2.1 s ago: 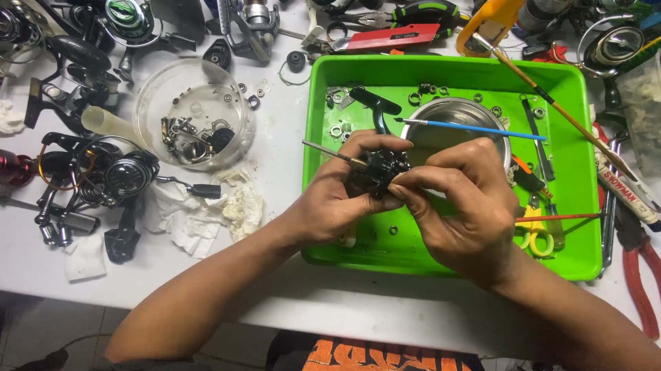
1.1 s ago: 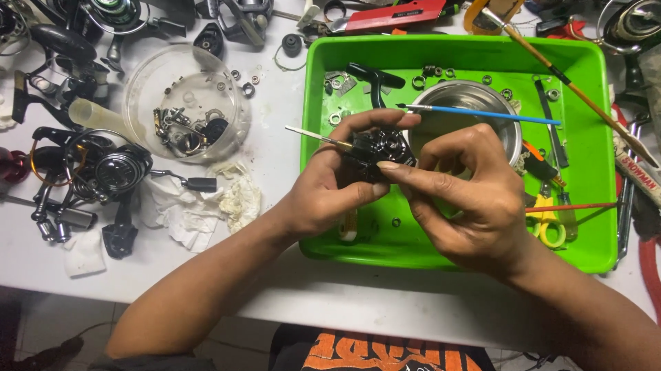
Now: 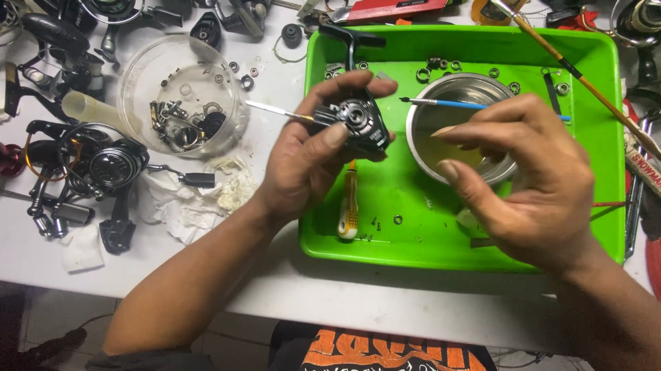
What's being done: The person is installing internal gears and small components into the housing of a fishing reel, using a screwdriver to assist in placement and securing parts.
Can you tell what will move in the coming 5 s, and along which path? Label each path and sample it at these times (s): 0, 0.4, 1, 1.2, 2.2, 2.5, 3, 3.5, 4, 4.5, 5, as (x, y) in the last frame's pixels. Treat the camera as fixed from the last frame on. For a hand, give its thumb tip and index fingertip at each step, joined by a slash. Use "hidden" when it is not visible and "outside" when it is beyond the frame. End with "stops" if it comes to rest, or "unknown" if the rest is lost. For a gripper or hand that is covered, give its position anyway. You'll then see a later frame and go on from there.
black fishing reel body: (356, 121) (352, 117) (345, 111) (344, 111) (346, 112) (346, 112) (347, 115) (354, 125) (372, 142) (380, 152) (381, 152)
tiny screw: (370, 237) (370, 237) (370, 237) (370, 237) hidden hidden hidden hidden (403, 179) (409, 181) hidden
left hand: (341, 132)/(365, 78) (343, 154)/(362, 74) (334, 148)/(353, 66) (332, 151)/(353, 68) (329, 156)/(355, 70) (326, 158)/(355, 70) (326, 160)/(357, 71) (338, 165)/(366, 84) (372, 178)/(386, 103) (381, 186)/(399, 109) (381, 182)/(398, 110)
right hand: (444, 162)/(451, 134) (447, 160)/(458, 147) (436, 185)/(434, 165) (417, 214)/(403, 192) (366, 238)/(387, 231) (360, 235)/(377, 225) (385, 240)/(384, 235) (390, 229)/(389, 222) (428, 184)/(432, 165) (415, 178)/(417, 166) (412, 181)/(411, 169)

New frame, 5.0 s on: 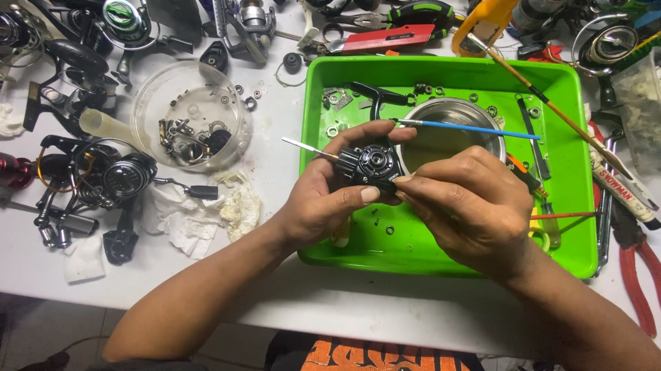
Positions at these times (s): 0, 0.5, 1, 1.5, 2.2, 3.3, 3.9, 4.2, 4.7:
black fishing reel body: (374, 165) (372, 162) (369, 160) (365, 158) (355, 151) (307, 117) (297, 112) (313, 120) (350, 148)
yellow and white screwdriver: (342, 232) (342, 232) (342, 232) (342, 232) (342, 232) (342, 232) (358, 188) (467, 144) (521, 159)
left hand: (375, 192)/(389, 130) (372, 190)/(385, 126) (367, 189)/(383, 122) (359, 167)/(371, 118) (349, 169)/(359, 103) (284, 123)/(304, 65) (272, 116)/(290, 58) (293, 126)/(307, 67) (336, 169)/(354, 115)
right hand: (402, 191)/(401, 180) (407, 192)/(398, 185) (411, 195)/(394, 178) (550, 135)/(562, 144) (633, 117)/(640, 130) (403, 215)/(392, 204) (361, 208)/(352, 190) (471, 151)/(490, 117) (547, 158)/(560, 127)

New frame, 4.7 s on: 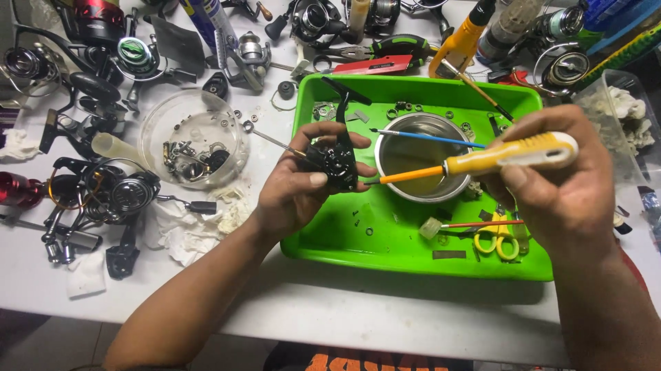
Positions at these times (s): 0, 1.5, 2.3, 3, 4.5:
black fishing reel body: (337, 163) (351, 184) (349, 184) (348, 180) (348, 173)
yellow and white screwdriver: (473, 165) (473, 195) (461, 193) (460, 188) (469, 176)
left hand: (324, 181)/(340, 134) (354, 206)/(363, 170) (361, 202)/(365, 167) (359, 197)/(363, 164) (355, 193)/(362, 153)
right hand: (505, 167)/(515, 140) (489, 207)/(527, 176) (495, 217)/(547, 223) (496, 214)/(552, 209) (512, 157)/(500, 156)

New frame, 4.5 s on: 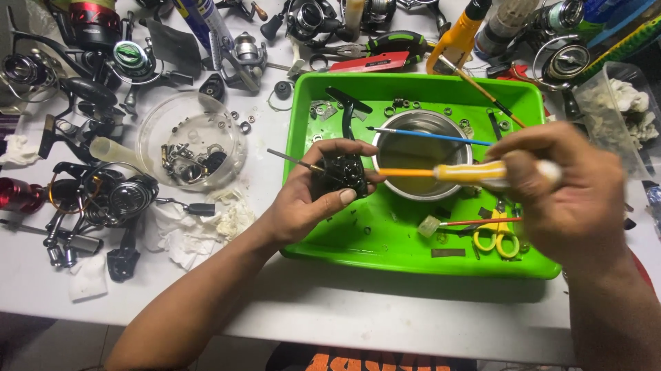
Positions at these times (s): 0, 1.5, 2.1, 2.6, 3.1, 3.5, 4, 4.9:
black fishing reel body: (343, 173) (348, 179) (351, 182) (349, 182) (343, 178) (333, 173) (328, 170) (328, 170)
yellow and white screwdriver: (463, 174) (450, 200) (447, 211) (453, 203) (447, 194) (434, 190) (425, 187) (423, 187)
left hand: (350, 193)/(357, 153) (352, 202)/(367, 153) (358, 205)/(372, 158) (354, 203)/(369, 156) (352, 200)/(361, 152) (346, 194)/(353, 152) (344, 193)/(343, 156) (343, 191)/(343, 154)
right hand: (509, 154)/(496, 153) (461, 214)/(475, 185) (463, 234)/(454, 218) (493, 231)/(503, 183) (494, 201)/(514, 209) (483, 195)/(514, 203) (481, 194)/(485, 189) (472, 202)/(487, 162)

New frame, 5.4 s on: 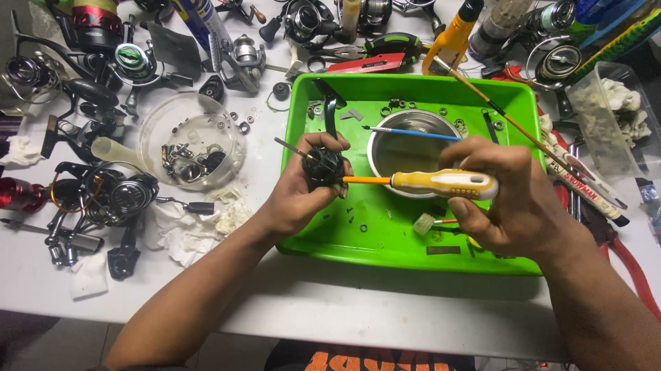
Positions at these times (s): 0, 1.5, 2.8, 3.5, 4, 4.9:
yellow and white screwdriver: (413, 182) (428, 192) (431, 192) (430, 191) (425, 187) (424, 195)
right hand: (454, 201)/(467, 167) (463, 194)/(453, 179) (475, 197)/(495, 192) (466, 193)/(515, 205) (460, 192)/(482, 172) (469, 213)/(472, 165)

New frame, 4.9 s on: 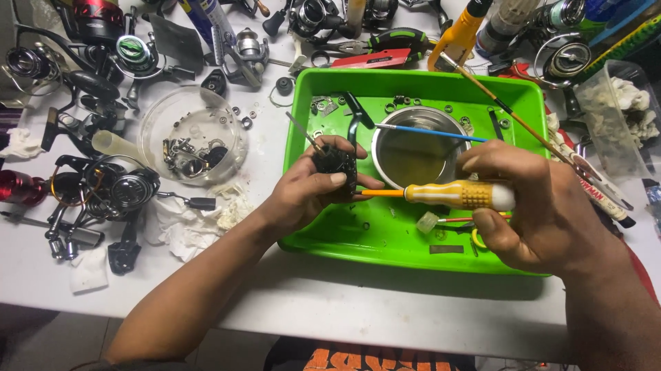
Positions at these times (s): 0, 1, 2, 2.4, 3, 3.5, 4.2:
black fishing reel body: (337, 168) (328, 158) (292, 150) (290, 148) (314, 154) (313, 151) (303, 142)
yellow and white screwdriver: (432, 194) (426, 202) (446, 158) (444, 159) (438, 168) (449, 162) (571, 109)
left hand: (342, 178)/(349, 152) (342, 173)/(347, 146) (273, 133)/(324, 113) (270, 131)/(327, 117) (301, 147)/(317, 117) (282, 134)/(320, 108) (297, 146)/(304, 92)
right hand: (478, 213)/(482, 164) (438, 199)/(411, 196) (454, 176)/(460, 151) (451, 178)/(458, 152) (447, 183)/(441, 158) (459, 182)/(455, 151) (583, 151)/(585, 96)

